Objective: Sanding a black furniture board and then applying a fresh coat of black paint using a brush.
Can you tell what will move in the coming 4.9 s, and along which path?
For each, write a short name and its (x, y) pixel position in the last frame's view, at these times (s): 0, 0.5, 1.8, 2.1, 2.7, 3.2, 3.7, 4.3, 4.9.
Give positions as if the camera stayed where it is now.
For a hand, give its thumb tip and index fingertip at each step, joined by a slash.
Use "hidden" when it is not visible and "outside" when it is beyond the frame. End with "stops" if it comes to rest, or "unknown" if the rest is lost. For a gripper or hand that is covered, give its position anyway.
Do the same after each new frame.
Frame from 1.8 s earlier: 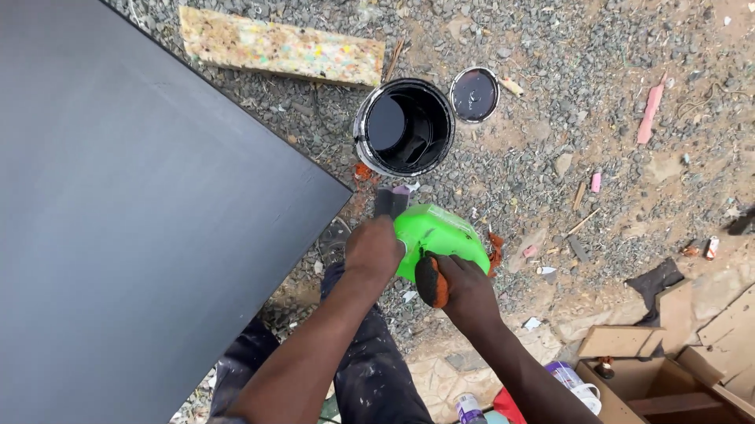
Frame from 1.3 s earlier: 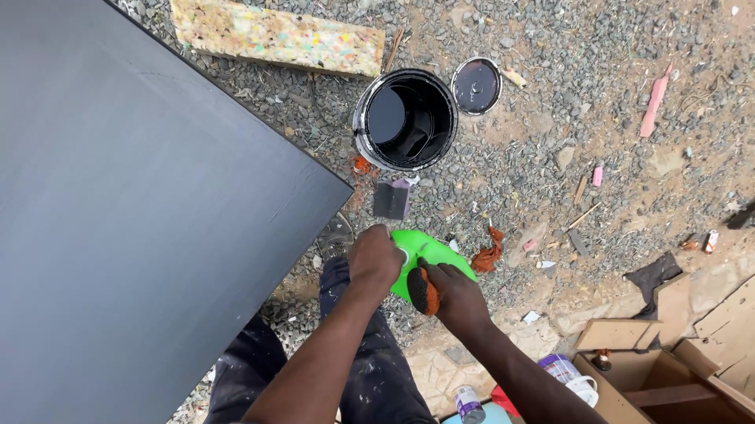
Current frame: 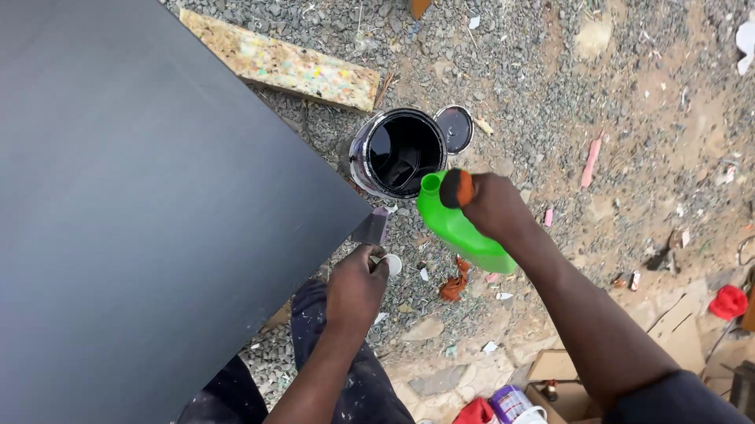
green plastic jug: (464, 226) (484, 240) (428, 247) (413, 243) (421, 250) (444, 232) stops
small white jug cap: (392, 265) (388, 266) (457, 248) (449, 245) (461, 248) (471, 238) (481, 229) stops
open can of black paint: (399, 153) (399, 153) (399, 153) (399, 153) (399, 153) (399, 153) (425, 160) (438, 193) (424, 198)
orange cloth paint pad: (457, 188) (436, 169) (488, 261) (468, 255) (480, 265) (483, 218) (484, 177) (500, 207) (488, 200)
left hand: (383, 264)/(384, 256) (381, 266)/(384, 258) (452, 249)/(449, 240) (447, 243)/(449, 238) (419, 236)/(419, 234) (364, 147)/(346, 147) (398, 161)/(380, 163) (398, 189)/(387, 190) (379, 212)/(375, 211)
right hand: (461, 198)/(470, 207) (452, 182)/(455, 183) (465, 262)/(465, 266) (451, 254)/(453, 257) (464, 254)/(464, 263) (467, 209)/(469, 207) (474, 166)/(463, 187) (487, 186)/(473, 201) (467, 193)/(458, 192)

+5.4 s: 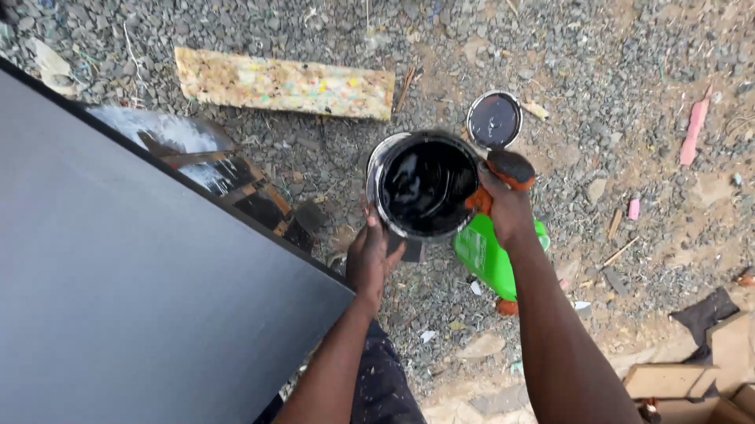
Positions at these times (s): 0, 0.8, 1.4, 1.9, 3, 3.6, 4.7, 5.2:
orange cloth paint pad: (507, 172) (133, 203) (390, 293) outside (419, 388) (424, 220) (415, 182) (409, 205)
black furniture board: (130, 265) (130, 265) (130, 265) (199, 290) (159, 290) stops
left hand: (369, 220)/(371, 212) (347, 320)/(336, 286) (337, 408)/(358, 371) outside outside (370, 393)/(377, 359) (404, 295)/(395, 258) (406, 242)/(383, 220)
right hand: (476, 166)/(474, 164) (124, 264)/(148, 236) (341, 318)/(357, 301) outside outside/(419, 390) (431, 223)/(436, 219) (418, 166)/(412, 169) (406, 183)/(406, 182)

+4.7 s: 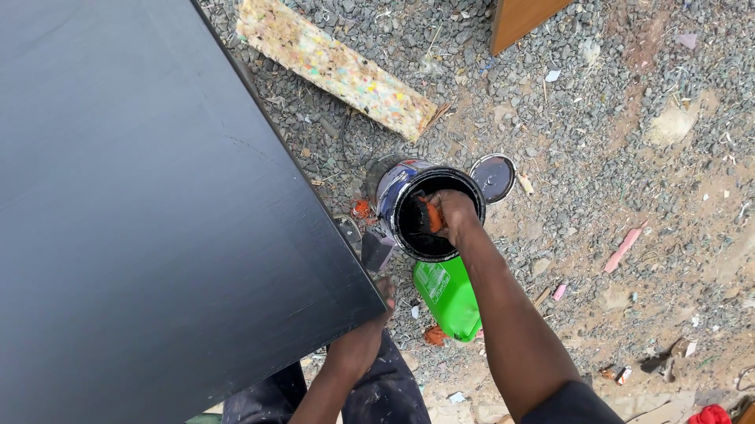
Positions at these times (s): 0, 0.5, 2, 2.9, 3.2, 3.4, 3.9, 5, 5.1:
orange cloth paint pad: (431, 216) (413, 230) (426, 211) (439, 235) (446, 255) (378, 241) (292, 130) (219, 267) (218, 316)
black furniture board: (153, 212) (153, 212) (153, 212) (153, 212) (153, 212) (153, 212) (147, 227) outside outside
left hand: (387, 310)/(394, 276) (402, 263)/(385, 234) (414, 274)/(404, 282) (424, 302)/(427, 317) (281, 406)/outside outside outside outside outside
right hand: (439, 203)/(433, 204) (419, 211)/(417, 209) (437, 200)/(430, 206) (442, 218)/(431, 218) (474, 275)/(446, 237) (391, 311)/(394, 221) (293, 158)/(329, 151) (210, 275)/(225, 225) (210, 342)/(227, 266)

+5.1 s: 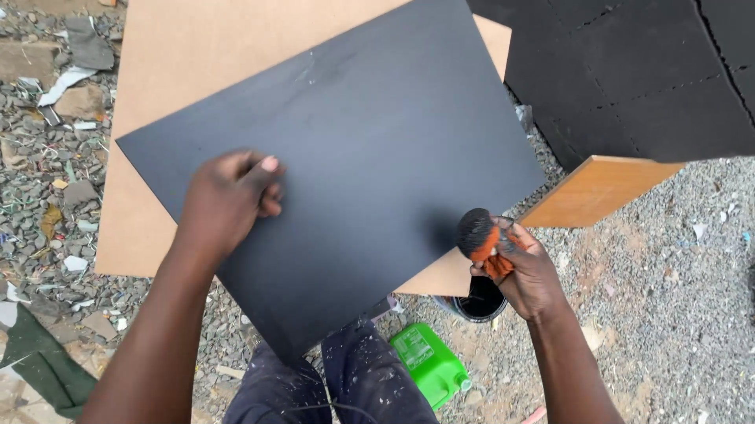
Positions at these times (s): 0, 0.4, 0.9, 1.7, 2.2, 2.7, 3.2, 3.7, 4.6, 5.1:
orange cloth paint pad: (480, 238) (467, 228) (480, 210) (249, 370) (572, 147) (227, 364) (547, 146) (237, 337) (467, 272) (465, 281)
black furniture board: (336, 165) (331, 172) (343, 155) (338, 172) (339, 161) (354, 159) (343, 154) (361, 157) (389, 189) (389, 189)
left hand: (274, 161)/(277, 194) (304, 120)/(288, 177) (309, 91)/(300, 158) (293, 97)/(292, 156) (309, 85)/(300, 155) (299, 82)/(295, 153) (302, 77)/(298, 148) (298, 85)/(292, 155) (461, 336)/(453, 320) (462, 318)/(451, 303)
right hand: (499, 242)/(491, 221) (457, 231)/(460, 241) (479, 210)/(473, 206) (250, 387)/(252, 385) (576, 143)/(578, 143) (232, 365)/(237, 365) (551, 140)/(546, 141) (246, 335)/(251, 350) (470, 277)/(472, 280) (475, 277)/(469, 279)

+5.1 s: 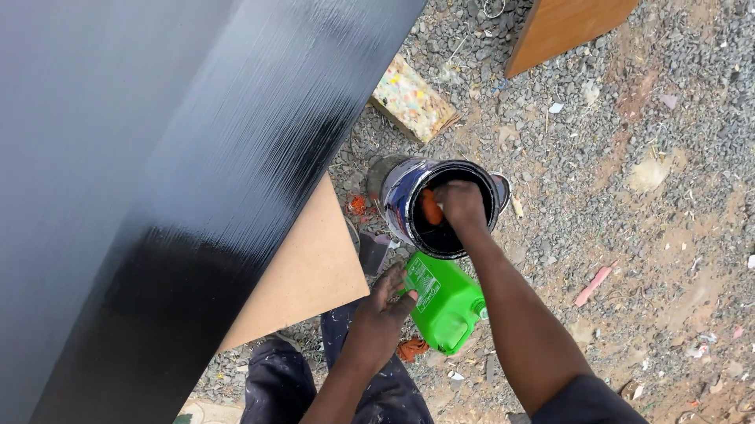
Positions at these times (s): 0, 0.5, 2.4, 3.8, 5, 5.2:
orange cloth paint pad: (432, 206) (439, 226) (51, 400) outside outside outside
black furniture board: (153, 171) (153, 171) (110, 135) (131, 148) (199, 116) (198, 131)
left hand: (413, 290)/(403, 263) (416, 262)/(401, 236) outside outside outside outside
right hand: (444, 194)/(437, 200) (442, 218)/(440, 214) (70, 414)/(69, 413) outside outside outside

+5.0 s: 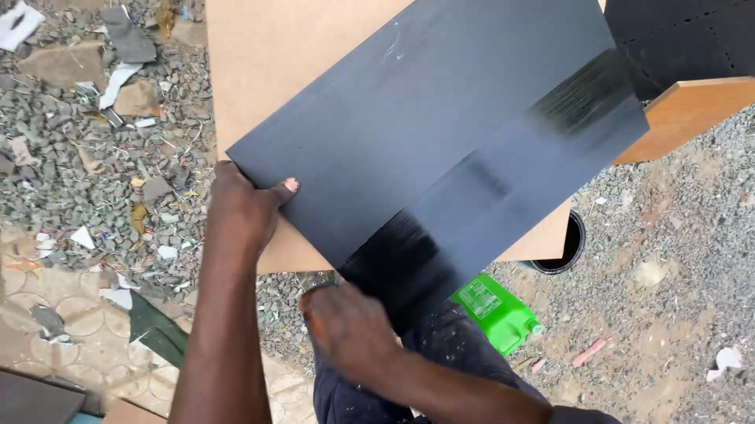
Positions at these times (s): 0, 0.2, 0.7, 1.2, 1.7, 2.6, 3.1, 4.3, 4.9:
orange cloth paint pad: (313, 304) (397, 222) (550, 88) (404, 249) (625, 48) (564, 241) (536, 227) (581, 251) (506, 114)
black furniture board: (442, 135) (432, 143) (433, 148) (425, 141) (421, 145) stops
left hand: (292, 184)/(254, 170) (290, 188)/(252, 173) (296, 186)/(259, 175) (283, 179)/(245, 181) (400, 201)/(369, 187) (564, 311)/(558, 274) (549, 300)/(534, 276) (571, 287)/(569, 277) (320, 88)/(311, 96)
right hand: (328, 308)/(326, 305) (405, 221)/(397, 214) (546, 90)/(555, 97) (408, 245)/(408, 235) (657, 29)/(663, 36) (566, 244)/(569, 245) (541, 230)/(537, 228) (586, 239)/(574, 236) (509, 112)/(509, 99)

